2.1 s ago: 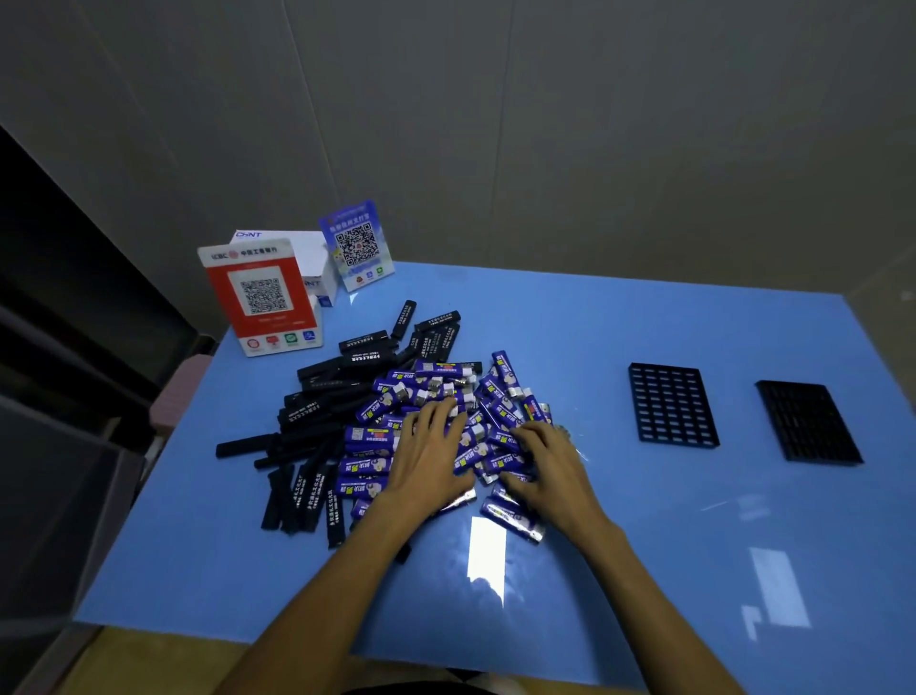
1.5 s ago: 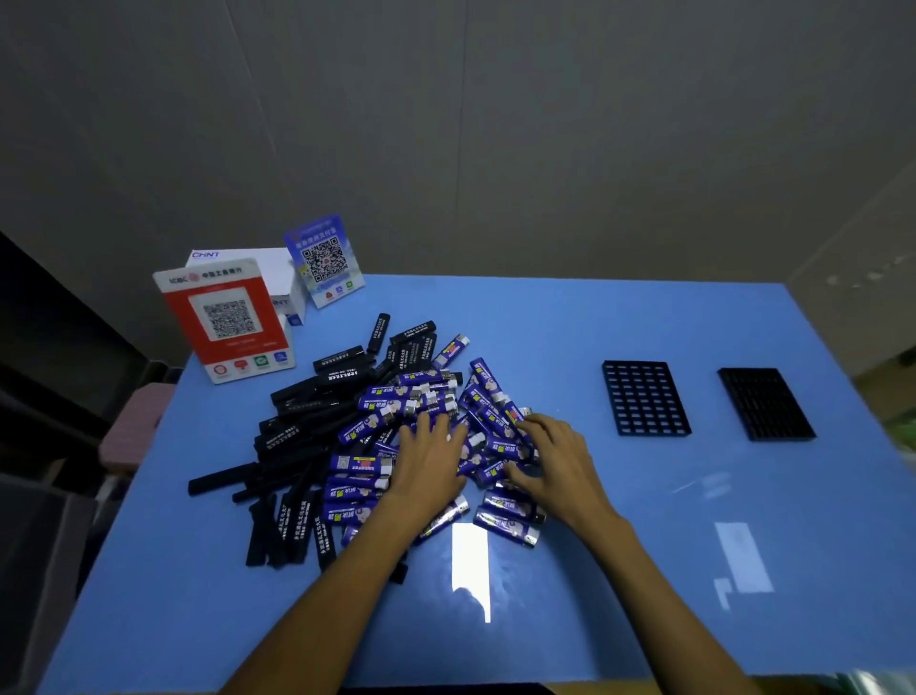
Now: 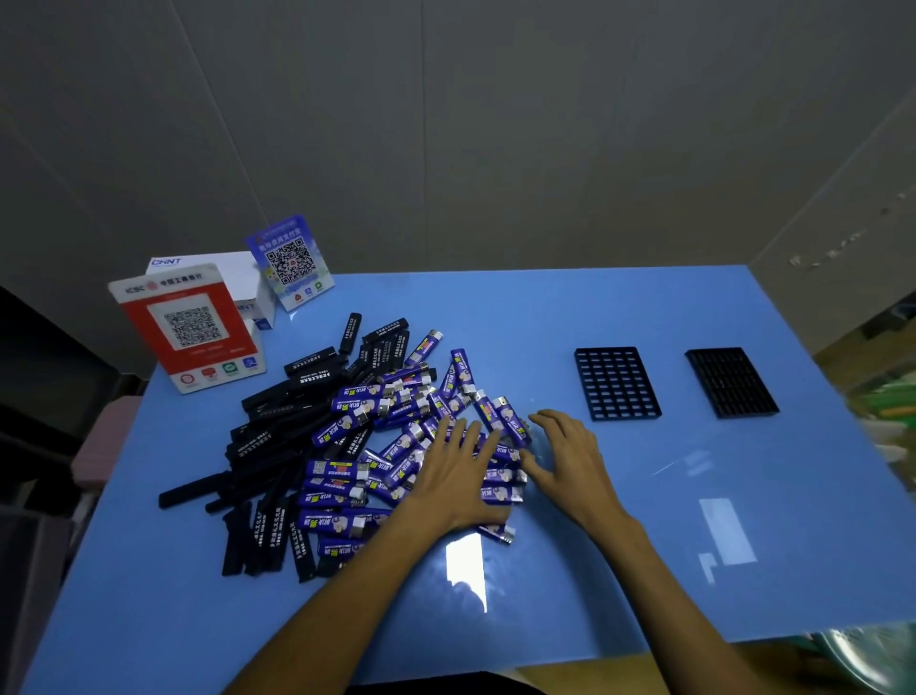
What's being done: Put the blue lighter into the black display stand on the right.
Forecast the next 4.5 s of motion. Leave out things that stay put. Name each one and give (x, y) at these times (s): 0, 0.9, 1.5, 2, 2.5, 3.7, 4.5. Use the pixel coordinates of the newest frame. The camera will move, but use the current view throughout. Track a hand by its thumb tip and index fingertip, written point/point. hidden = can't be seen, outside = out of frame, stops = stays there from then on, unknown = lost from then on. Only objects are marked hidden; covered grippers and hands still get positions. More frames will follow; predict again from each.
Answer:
bunch of blue lighters: (497, 480) (504, 469) (505, 469) (497, 454) (534, 429) (696, 427) (717, 395)
blue lighter: hidden hidden hidden hidden hidden (722, 398) (802, 347)
left hand: (513, 509)/(494, 427) (486, 498)/(512, 436) (492, 490)/(507, 436) (494, 474)/(507, 424) (529, 448)/(539, 403) (700, 435)/(701, 386) (727, 407)/(717, 375)
right hand: (519, 451)/(530, 421) (547, 462)/(557, 430) (549, 477)/(556, 449) (564, 490)/(571, 461) (617, 458)/(623, 427) (719, 402)/(712, 392) (781, 356)/(785, 348)

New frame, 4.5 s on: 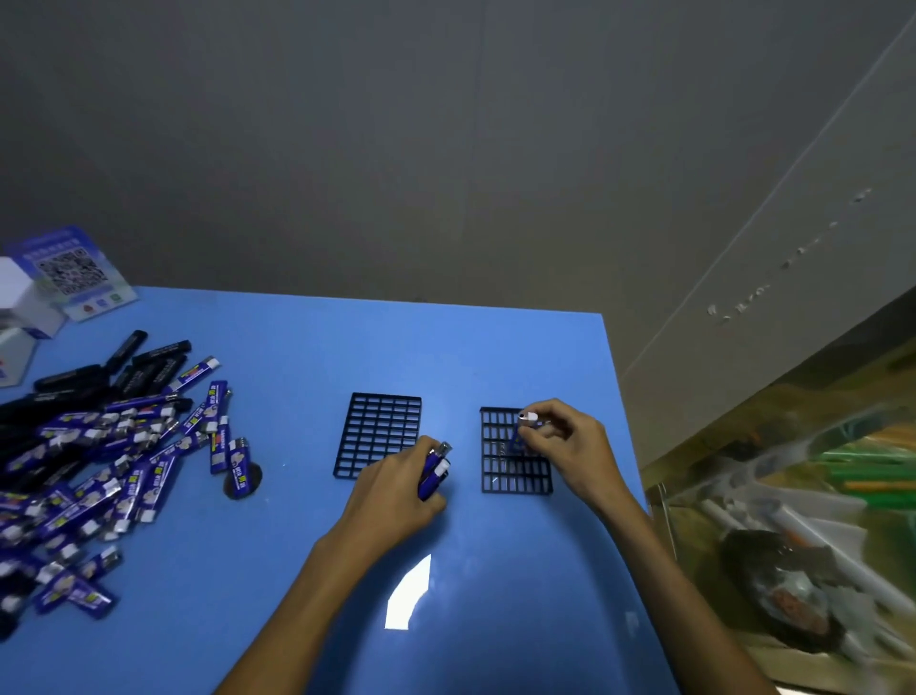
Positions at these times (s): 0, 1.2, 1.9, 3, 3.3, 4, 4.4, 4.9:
bunch of blue lighters: (432, 471) (422, 456) (422, 457) (439, 455) (445, 469) (441, 477) (436, 467) (433, 464)
blue lighter: (524, 428) (499, 402) (489, 404) stops
blue lighter: hidden hidden hidden hidden (448, 452) (478, 431) (521, 411) (506, 401)
left hand: (438, 487)/(443, 448) (431, 463)/(434, 424) (430, 463)/(433, 424) (439, 469)/(438, 442) (448, 484)/(443, 453) (442, 487)/(437, 463) (438, 483)/(436, 457) (436, 481)/(435, 451)
right hand: (521, 434)/(524, 425) (496, 406)/(491, 381) (491, 411)/(484, 389) (494, 428)/(492, 406) (461, 452)/(454, 431) (507, 415)/(503, 418) (521, 414)/(521, 393) (507, 409)/(506, 391)

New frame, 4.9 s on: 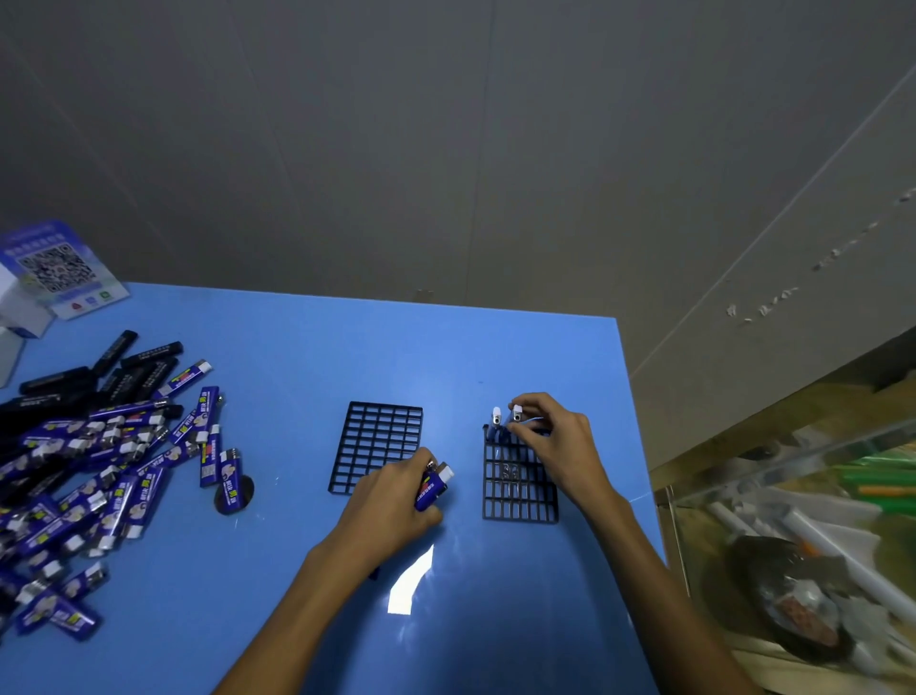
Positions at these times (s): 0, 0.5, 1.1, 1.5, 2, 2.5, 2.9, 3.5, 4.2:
blue lighter: hidden hidden hidden hidden (447, 511) (449, 518) (475, 474) (532, 439) (518, 424)
left hand: (436, 504)/(435, 472) (438, 503)/(436, 467) (434, 500)/(434, 469) (438, 502)/(436, 471) (447, 517)/(441, 485) (448, 524)/(441, 488) (430, 510)/(427, 484) (442, 501)/(437, 475) (440, 500)/(433, 478)
right hand: (512, 426)/(513, 407) (503, 427)/(504, 409) (497, 429)/(497, 411) (512, 455)/(514, 421) (452, 513)/(448, 488) (453, 495)/(458, 487) (501, 450)/(500, 446) (531, 440)/(533, 421) (518, 431)/(512, 408)

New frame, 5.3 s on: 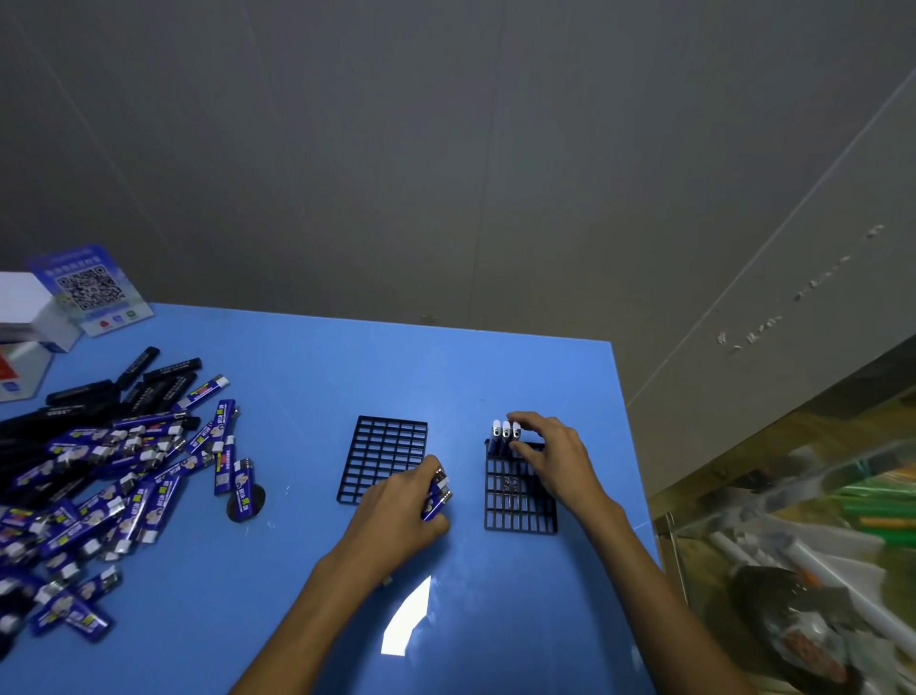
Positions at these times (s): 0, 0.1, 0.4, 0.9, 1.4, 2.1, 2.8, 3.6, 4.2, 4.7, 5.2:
bunch of blue lighters: (435, 496) (437, 493) (443, 498) (454, 515) (453, 514) (443, 501) (444, 494) (448, 505) (447, 514) hidden hidden
blue lighter: hidden hidden hidden (456, 505) (482, 479) (541, 442) (524, 438) stops
blue lighter: hidden hidden hidden hidden hidden hidden hidden hidden (462, 516) (529, 494) (548, 459)
left hand: (442, 509)/(437, 485) (442, 507)/(437, 484) (446, 512)/(442, 488) (460, 529)/(455, 499) (454, 517)/(449, 500) (446, 506)/(449, 497) (446, 500)/(449, 490) (450, 511)/(452, 496) (455, 528)/(455, 517) (456, 521)/(462, 509) (456, 514)/(462, 501)
right hand: (513, 443)/(508, 415) (515, 442)/(515, 408) (504, 464)/(502, 444) (459, 504)/(460, 493) (513, 464)/(510, 461) (544, 444)/(541, 426) (521, 449)/(518, 429) (489, 489)/(481, 468) (471, 516)/(469, 505) (538, 478)/(538, 478) (558, 460)/(551, 446)

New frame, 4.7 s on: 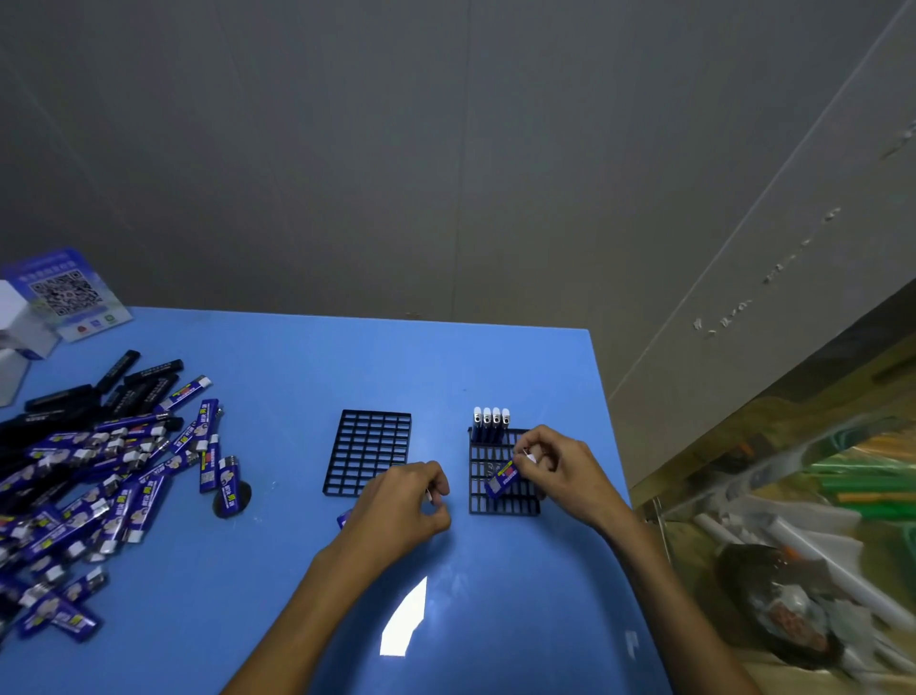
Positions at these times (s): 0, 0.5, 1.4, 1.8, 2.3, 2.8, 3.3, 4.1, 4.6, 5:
blue lighter: (508, 474) (526, 442) (551, 429) (532, 426) (519, 422) (514, 422) stops
blue lighter: (431, 496) (431, 491) (430, 487) (430, 485) (432, 475) (431, 465) (426, 469) (433, 483) (505, 457) (539, 437)
left hand: (438, 504)/(444, 492) (439, 498)/(444, 485) (441, 495)/(445, 484) (439, 493)/(442, 480) (428, 478)/(438, 477) (445, 460)/(446, 470) (437, 470)/(435, 478) (445, 494)/(439, 481) (442, 478)/(439, 452) (439, 478)/(434, 450)
right hand: (517, 460)/(517, 459) (537, 442)/(530, 429) (540, 438)/(543, 430) (540, 434)/(538, 417) (520, 430)/(514, 414) (513, 428)/(510, 415) (512, 431)/(510, 418) (443, 491)/(437, 472) (518, 451)/(529, 449) (548, 438)/(553, 426)

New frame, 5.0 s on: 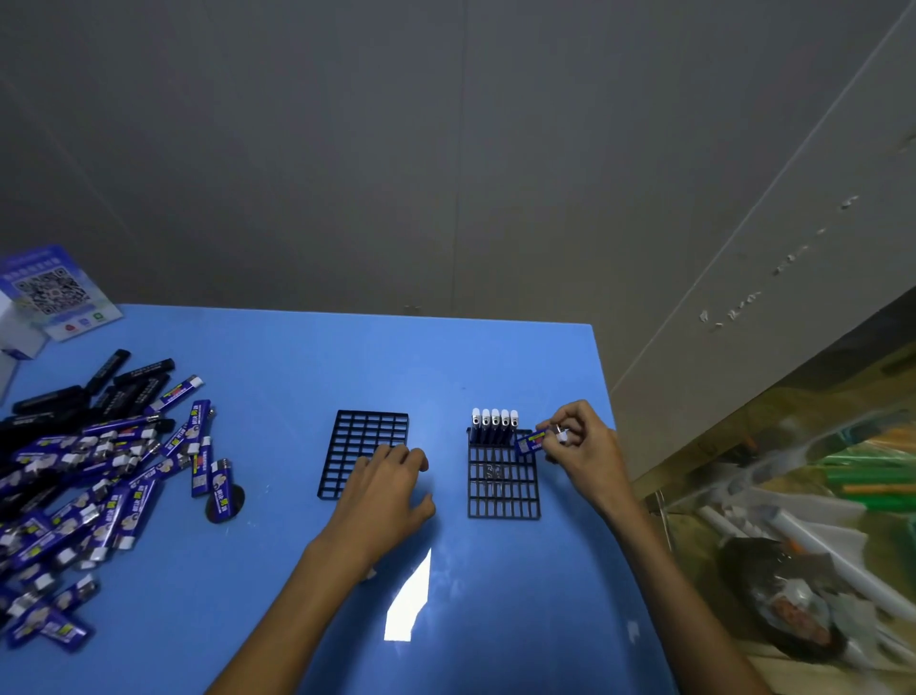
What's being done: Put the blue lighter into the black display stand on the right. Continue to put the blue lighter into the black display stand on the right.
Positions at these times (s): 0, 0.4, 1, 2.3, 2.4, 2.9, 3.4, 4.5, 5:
blue lighter: (540, 440) (531, 424) (528, 423) (527, 423) (524, 423) stops
left hand: (436, 484)/(431, 454) (433, 479)/(428, 450) (435, 478)/(432, 449) (442, 479)/(436, 449) (441, 479)/(435, 449) (441, 478)/(437, 448) (414, 492)/(407, 461) (63, 557)/(36, 508) (95, 539)/(86, 485)
right hand: (549, 441)/(554, 429) (531, 426)/(527, 414) (524, 427)/(524, 417) (524, 432)/(525, 417) (521, 434)/(523, 417) (516, 432)/(514, 414) (513, 452)/(518, 422) (163, 556)/(192, 519) (169, 553)/(196, 519)

